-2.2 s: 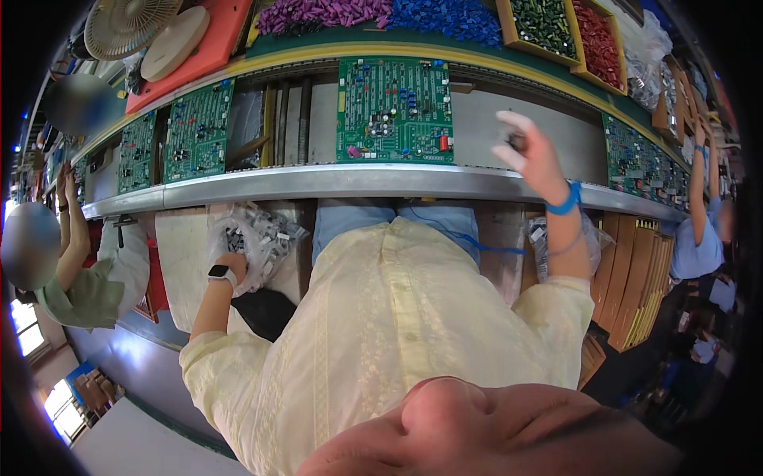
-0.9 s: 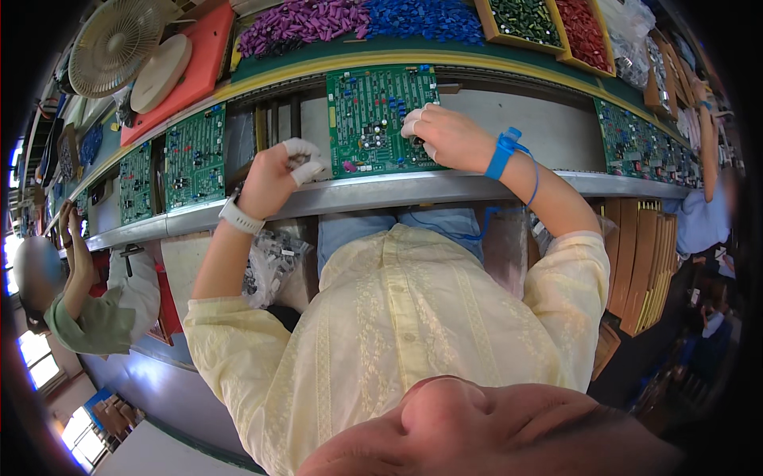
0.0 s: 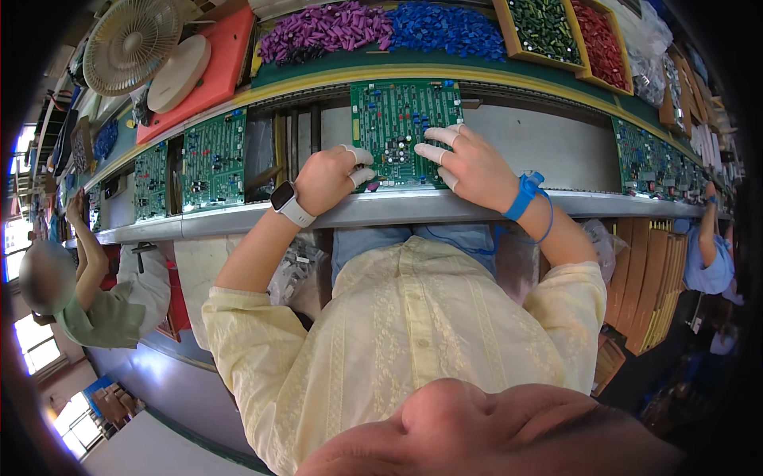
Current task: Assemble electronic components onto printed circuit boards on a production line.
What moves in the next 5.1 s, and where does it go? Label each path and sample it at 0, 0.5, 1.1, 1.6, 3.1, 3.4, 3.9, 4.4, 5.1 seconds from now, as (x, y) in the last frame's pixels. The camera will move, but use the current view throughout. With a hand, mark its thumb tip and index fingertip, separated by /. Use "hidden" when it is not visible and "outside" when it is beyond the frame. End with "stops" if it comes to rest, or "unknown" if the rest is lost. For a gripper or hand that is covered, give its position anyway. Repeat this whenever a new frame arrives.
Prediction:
green circuit board: (407, 134) (409, 134) (454, 133) (561, 142) (593, 143) stops
green circuit board: (213, 161) (213, 161) (222, 163) (266, 152) (359, 137) stops
red capacitor: hidden hidden hidden hidden hidden hidden (539, 65) (429, 167) (433, 170)
left hand: (366, 174)/(366, 162) (371, 180)/(374, 169) (210, 163)/(196, 151) (209, 173)/(208, 170) (314, 151)/(317, 140) (321, 153)/(323, 144) (342, 147)/(344, 140) (346, 149)/(348, 142) (309, 146)/(307, 125)
right hand: (447, 167)/(424, 152) (399, 228)/(387, 217) (401, 221)/(398, 185) (520, 178)/(529, 163) (597, 66)/(601, 54) (603, 65)/(606, 60) (534, 67)/(533, 50) (430, 171)/(422, 155) (425, 174)/(423, 163)

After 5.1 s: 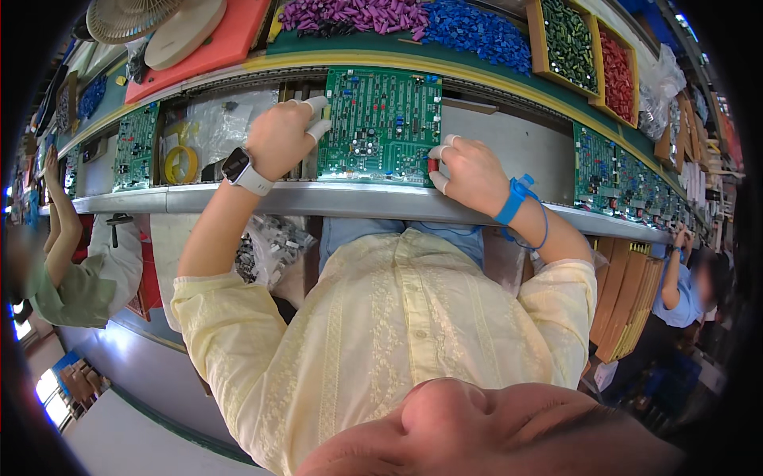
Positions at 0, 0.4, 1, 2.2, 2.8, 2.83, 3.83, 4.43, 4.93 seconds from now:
red capacitor: (433, 165) (457, 172) stops
small blue component: hidden hidden (445, 30) (428, 87) hidden hidden hidden hidden hidden
small blue component: hidden hidden (475, 52) (440, 109) hidden hidden hidden hidden hidden
small blue component: hidden hidden hidden hidden (482, 60) (482, 61) (437, 96) (428, 106) (425, 111)
left hand: (323, 126)/(323, 103) (335, 134)/(336, 108) (452, 50)/(450, 46) (424, 90)/(427, 80) (418, 113)/(419, 109) (418, 113)/(419, 110) (392, 31)/(388, 24) (366, 22)/(365, 12) (375, 20)/(366, 11)
right hand: (438, 172)/(437, 160) (458, 118)/(461, 110) (470, 55)/(475, 50) (435, 115)/(438, 112) (478, 62)/(481, 58) (478, 63)/(481, 59) (439, 100)/(433, 92) (435, 111)/(428, 106) (434, 113)/(427, 107)

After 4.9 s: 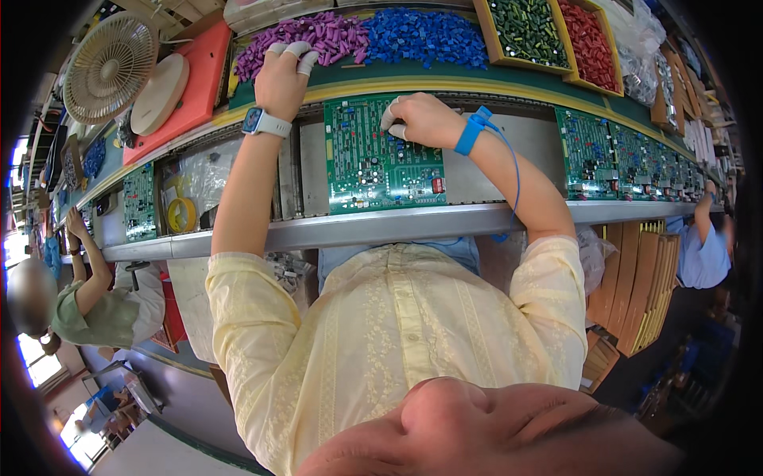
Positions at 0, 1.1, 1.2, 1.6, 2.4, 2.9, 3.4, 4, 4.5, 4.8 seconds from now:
dark green capacitors: hidden hidden hidden (546, 32) (418, 116) (395, 148) (392, 151) (396, 149) (393, 155) hidden
left hand: (315, 54)/(306, 47) (342, 201)/(344, 191) (342, 202)/(343, 192) (346, 202)/(346, 194) (363, 180)/(362, 158) (368, 161)/(368, 146) (372, 166)/(371, 153) (375, 166)/(375, 156) stops
right hand: (396, 131)/(389, 126) (531, 32)/(533, 24) (533, 32)/(536, 23) (546, 35)/(546, 24) (423, 118)/(410, 100) (398, 157)/(387, 143) (400, 154)/(392, 145) (403, 153)/(400, 148) (402, 157)/(407, 153) (397, 161)/(402, 155)

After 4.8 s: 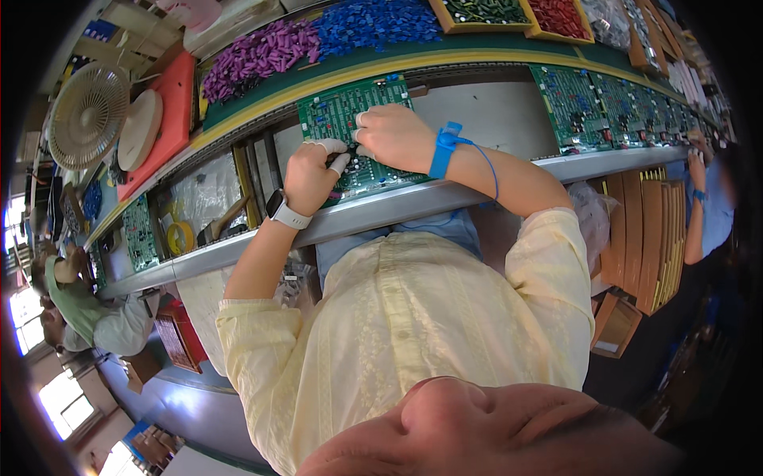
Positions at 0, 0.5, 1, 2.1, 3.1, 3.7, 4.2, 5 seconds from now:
black connector block: hidden hidden hidden hidden (432, 139) (411, 149) stops
small grey connector: hidden hidden hidden hidden hidden (232, 285) (290, 192) (326, 181)
left hand: (345, 158)/(345, 151) (345, 160)/(352, 149) (220, 273)/(216, 267) (264, 301)/(262, 297) (263, 308)/(258, 300) (237, 282)/(235, 269) (294, 201)/(294, 178) (333, 186)/(337, 172)
right hand: (367, 148)/(371, 142) (566, 178)/(565, 171) (531, 313)/(534, 299) (590, 220)/(601, 213) (445, 146)/(429, 127) (421, 151)/(397, 135) (420, 152)/(397, 139) (413, 160)/(397, 145)

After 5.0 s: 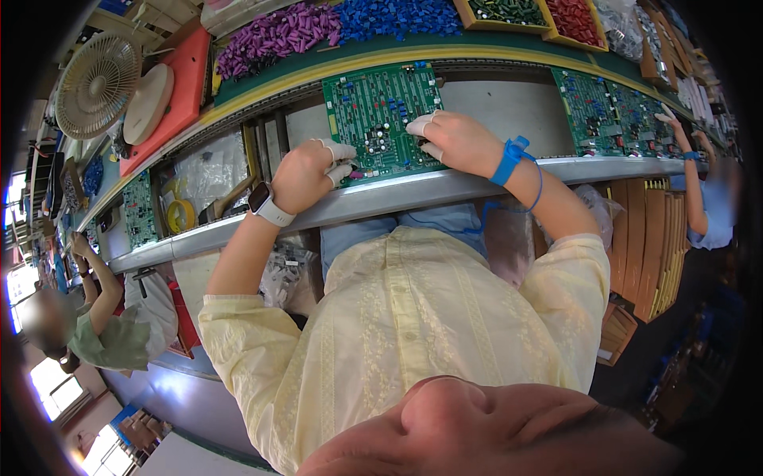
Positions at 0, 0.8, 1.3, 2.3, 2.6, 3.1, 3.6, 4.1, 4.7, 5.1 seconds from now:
green circuit board: (386, 121) (390, 121) (380, 126) (540, 109) (565, 108) (613, 110) stops
green circuit board: (139, 211) (139, 211) (139, 211) (152, 191) (170, 182) (211, 168) (303, 137) (323, 138) stops
small grey connector: (339, 163) (349, 176) hidden hidden hidden hidden hidden hidden hidden hidden
left hand: (345, 169)/(350, 155) (344, 173)/(353, 161) (322, 167)/(327, 136) (173, 215)/(147, 198) (193, 207)/(167, 189) (249, 191)/(217, 171) (348, 183)/(330, 140) (294, 76)/(293, 70) (278, 63)/(278, 53) (277, 66)/(282, 59)
right hand: (427, 149)/(412, 132) (407, 191)/(395, 174) (348, 233)/(335, 200) (480, 161)/(496, 141) (510, 149)/(522, 135) (562, 87)/(566, 84) (483, 24)/(480, 20) (493, 9)/(495, 3) (560, 12)/(559, 8) (565, 26)/(567, 16)

